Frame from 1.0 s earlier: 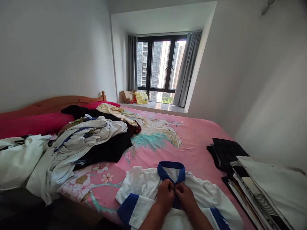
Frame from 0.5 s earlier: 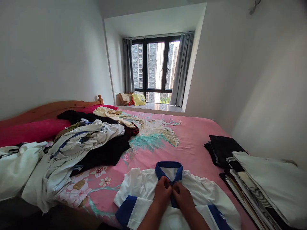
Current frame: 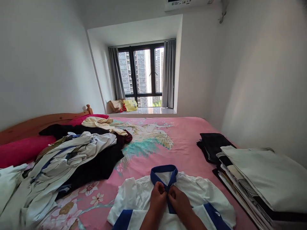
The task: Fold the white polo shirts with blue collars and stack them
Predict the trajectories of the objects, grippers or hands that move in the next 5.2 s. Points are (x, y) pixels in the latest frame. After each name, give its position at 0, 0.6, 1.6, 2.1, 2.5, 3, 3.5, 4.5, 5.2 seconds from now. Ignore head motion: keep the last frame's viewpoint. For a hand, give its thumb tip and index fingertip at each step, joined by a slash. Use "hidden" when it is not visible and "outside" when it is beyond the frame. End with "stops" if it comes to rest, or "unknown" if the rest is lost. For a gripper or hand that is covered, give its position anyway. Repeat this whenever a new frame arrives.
left hand: (166, 193)/(164, 189) (165, 193)/(163, 188) (168, 190)/(167, 189) (171, 191)/(169, 187) (169, 191)/(168, 186) (170, 189)/(168, 186) (158, 182)/(156, 181) (158, 183)/(157, 183) (172, 191)/(172, 181)
right hand: (170, 193)/(170, 196) (170, 193)/(169, 194) (171, 190)/(173, 194) (172, 189)/(176, 195) (172, 189)/(176, 195) (171, 188)/(175, 193) (180, 183)/(178, 187) (182, 172)/(181, 173) (175, 167)/(174, 165)

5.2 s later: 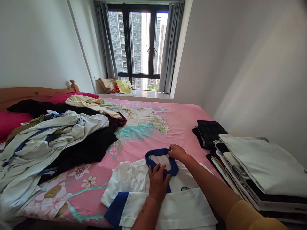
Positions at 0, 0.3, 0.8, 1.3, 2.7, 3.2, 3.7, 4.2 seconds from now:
left hand: (168, 174)/(168, 165) (164, 173)/(164, 165) (154, 168)/(152, 161) (158, 189)/(155, 178) (94, 188)/(96, 186) (132, 167)/(134, 161) (135, 165)/(133, 166) (135, 169)/(133, 168)
right hand: (171, 152)/(170, 150) (174, 144)/(173, 142) (169, 169)/(166, 161) (209, 212)/(210, 197) (212, 179)/(209, 173) (191, 164)/(187, 158) (195, 162)/(190, 158) (194, 162)/(190, 160)

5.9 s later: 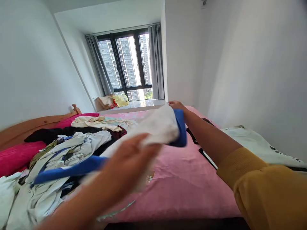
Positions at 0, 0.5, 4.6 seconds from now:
white polo shirt with blue collar: (139, 137) (164, 171) (159, 156)
right hand: (167, 105)/(166, 104) (261, 226)/(260, 226) (220, 188)/(221, 183)

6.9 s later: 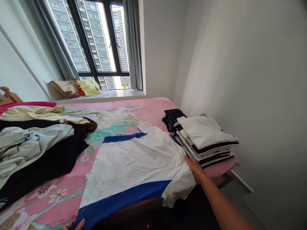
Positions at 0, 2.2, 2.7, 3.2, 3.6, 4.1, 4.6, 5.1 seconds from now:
white polo shirt with blue collar: hidden (120, 167) (123, 170) (126, 164) (127, 162) (131, 161) (131, 160) (134, 156)

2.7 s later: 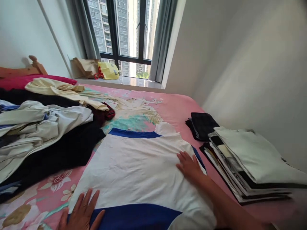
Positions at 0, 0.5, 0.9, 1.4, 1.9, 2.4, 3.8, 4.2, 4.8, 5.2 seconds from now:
white polo shirt with blue collar: (144, 176) (152, 172) (156, 171) (157, 169) (160, 168) (165, 165) (142, 166) (124, 183) (123, 189) (132, 183)
right hand: (178, 164)/(177, 155) (212, 171)/(207, 172) (211, 173)/(211, 179) (214, 171)/(215, 175) (208, 168)/(209, 175) (212, 168)/(208, 166) (164, 189)/(163, 184) (165, 193)/(159, 190) (151, 169)/(145, 160) (157, 153)/(151, 149)

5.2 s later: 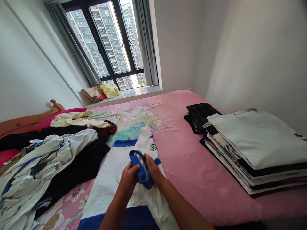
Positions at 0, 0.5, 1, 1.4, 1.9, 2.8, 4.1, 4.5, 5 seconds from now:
white polo shirt with blue collar: (124, 188) (146, 171) (144, 174) (143, 173) (148, 176) stops
left hand: (143, 164)/(141, 161) (189, 159)/(193, 153) (193, 166)/(189, 153) (196, 173)/(188, 156) (226, 222)/(219, 199) (145, 184)/(143, 172) (128, 142)/(124, 139) (150, 154)/(151, 147) (107, 178)/(106, 171)

